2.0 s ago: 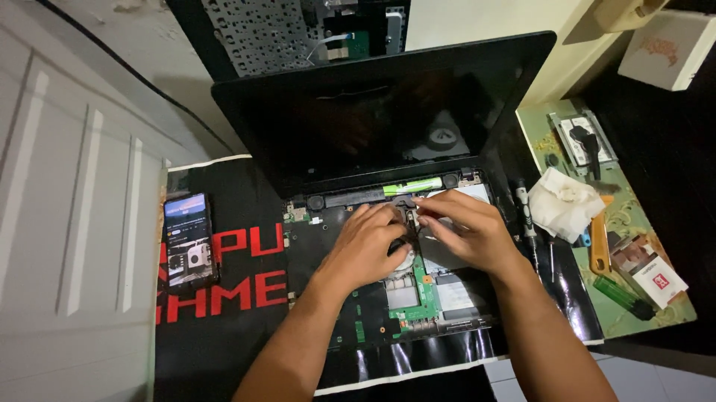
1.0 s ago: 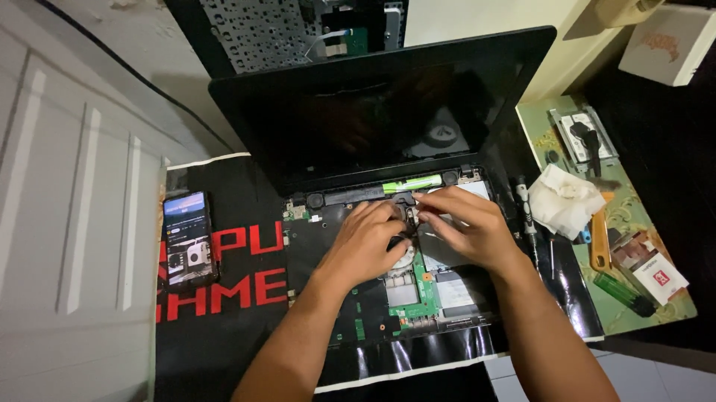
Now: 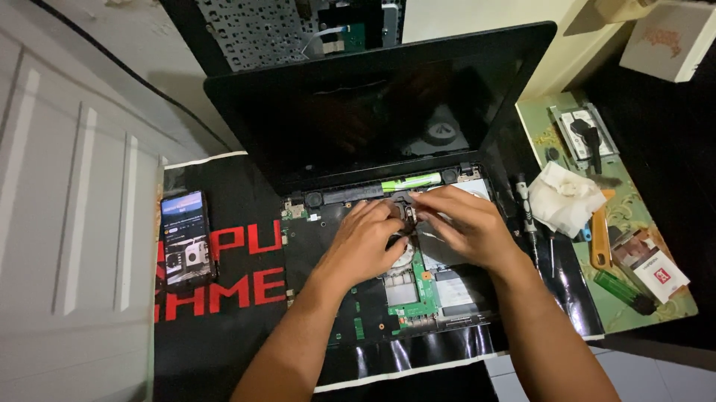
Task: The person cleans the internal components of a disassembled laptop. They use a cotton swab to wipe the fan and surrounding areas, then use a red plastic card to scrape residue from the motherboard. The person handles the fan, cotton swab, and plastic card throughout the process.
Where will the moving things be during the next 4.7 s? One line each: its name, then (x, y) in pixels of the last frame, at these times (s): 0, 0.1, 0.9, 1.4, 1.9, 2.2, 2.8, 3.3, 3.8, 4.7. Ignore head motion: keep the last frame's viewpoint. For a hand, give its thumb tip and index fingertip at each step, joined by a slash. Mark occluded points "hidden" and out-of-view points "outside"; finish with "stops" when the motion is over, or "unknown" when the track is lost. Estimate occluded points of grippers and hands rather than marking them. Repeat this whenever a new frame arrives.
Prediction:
dark red smartphone: (187, 238) (187, 238) (187, 238) (187, 238) (187, 238) (187, 238) (196, 251) (190, 246) (170, 253) (119, 285)
left hand: (406, 239)/(401, 232) (406, 239)/(400, 233) (406, 241)/(402, 234) (406, 238)/(399, 235) (407, 240)/(397, 235) (346, 245)/(348, 257) (211, 185)/(162, 191) (222, 193)/(169, 189) (193, 277)/(176, 231) (90, 319)/(81, 278)

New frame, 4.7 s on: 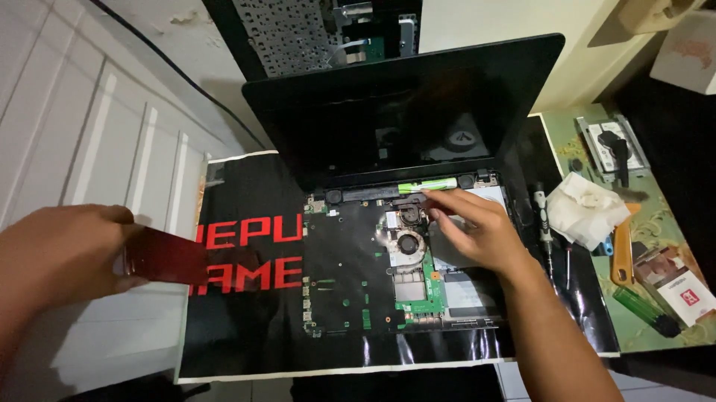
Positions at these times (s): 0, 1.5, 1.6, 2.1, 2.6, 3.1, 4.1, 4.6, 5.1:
left hand: (139, 280)/(135, 246) (127, 267)/(127, 226) (125, 263)/(123, 230) (124, 260)/(118, 232) (160, 276)/(131, 218) (417, 240)/(410, 228) (412, 236)/(410, 234) stops
right hand: (434, 216)/(425, 190) (433, 214)/(424, 191) (433, 216)/(425, 190) (434, 215)/(424, 189) (432, 221)/(419, 202) (429, 217)/(418, 202) (421, 220)/(412, 206) (426, 222)/(413, 203) (427, 219)/(412, 199)

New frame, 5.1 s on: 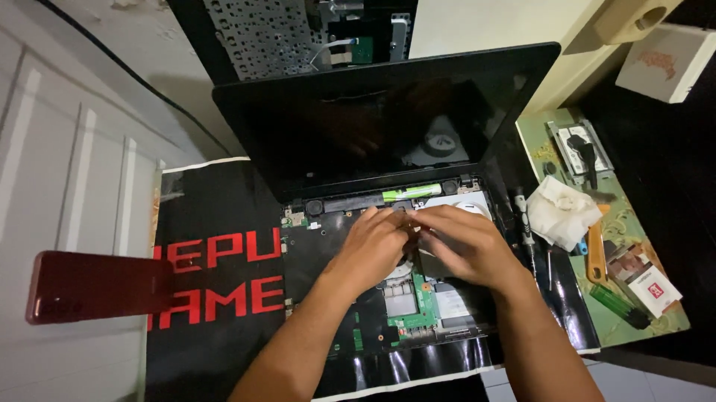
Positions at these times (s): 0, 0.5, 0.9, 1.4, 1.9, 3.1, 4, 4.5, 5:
small red-handled screwdriver: (421, 228) (419, 227) (419, 224) (446, 207) (480, 194) hidden hidden hidden (544, 192)
left hand: (401, 246)/(400, 247) (404, 246)/(400, 244) (401, 248)/(400, 241) (404, 250)/(396, 240) (411, 243)/(405, 240) (227, 191)/(214, 182) (246, 190)/(231, 182) (242, 191)/(230, 180) (231, 195)/(225, 177)
right hand: (422, 234)/(408, 214) (418, 234)/(408, 214) (422, 233)/(413, 211) (444, 205)/(446, 180) (490, 180)/(499, 153) (502, 207)/(503, 234) (502, 210)/(506, 241) (505, 209)/(507, 238) (536, 187)/(536, 162)

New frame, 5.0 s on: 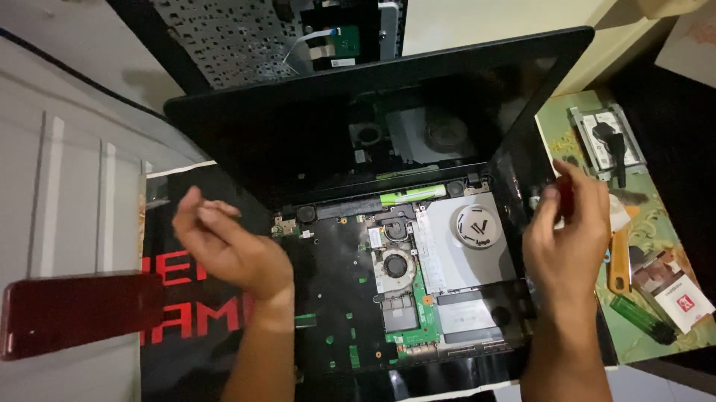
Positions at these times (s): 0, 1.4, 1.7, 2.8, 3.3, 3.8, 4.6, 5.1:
small red-handled screwdriver: (563, 199) (454, 233) (454, 234) (418, 246) (426, 246) (420, 245) stops
left hand: (205, 214)/(195, 195) (413, 246)/(424, 231) (414, 247)/(422, 234) (407, 254)/(406, 248) (409, 261)/(405, 252) (400, 265)/(407, 252) (401, 262)/(410, 249) (399, 254)/(401, 249)
right hand: (553, 193)/(554, 164) (459, 228)/(479, 198) (455, 231)/(471, 198) (425, 254)/(420, 247) (423, 249)/(414, 240) stops

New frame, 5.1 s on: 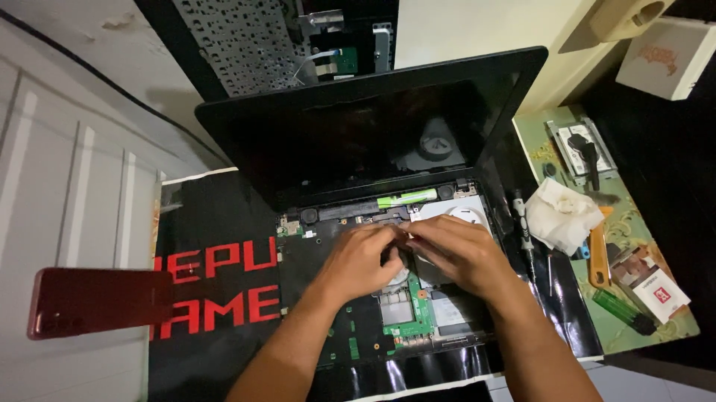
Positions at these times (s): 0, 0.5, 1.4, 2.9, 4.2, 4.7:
white round cap holding screws: (467, 217) (467, 217) (467, 217) (467, 217) (511, 178) (507, 170)
left hand: (395, 250)/(396, 246) (393, 245)/(392, 250) (402, 248)/(401, 249) (405, 252)/(400, 251) (419, 250)/(414, 246) (419, 250)/(414, 246)
right hand: (413, 243)/(402, 233) (408, 251)/(396, 231) (414, 246)/(398, 229) (408, 248)/(396, 230) (497, 202)/(519, 155) (500, 177)/(525, 153)

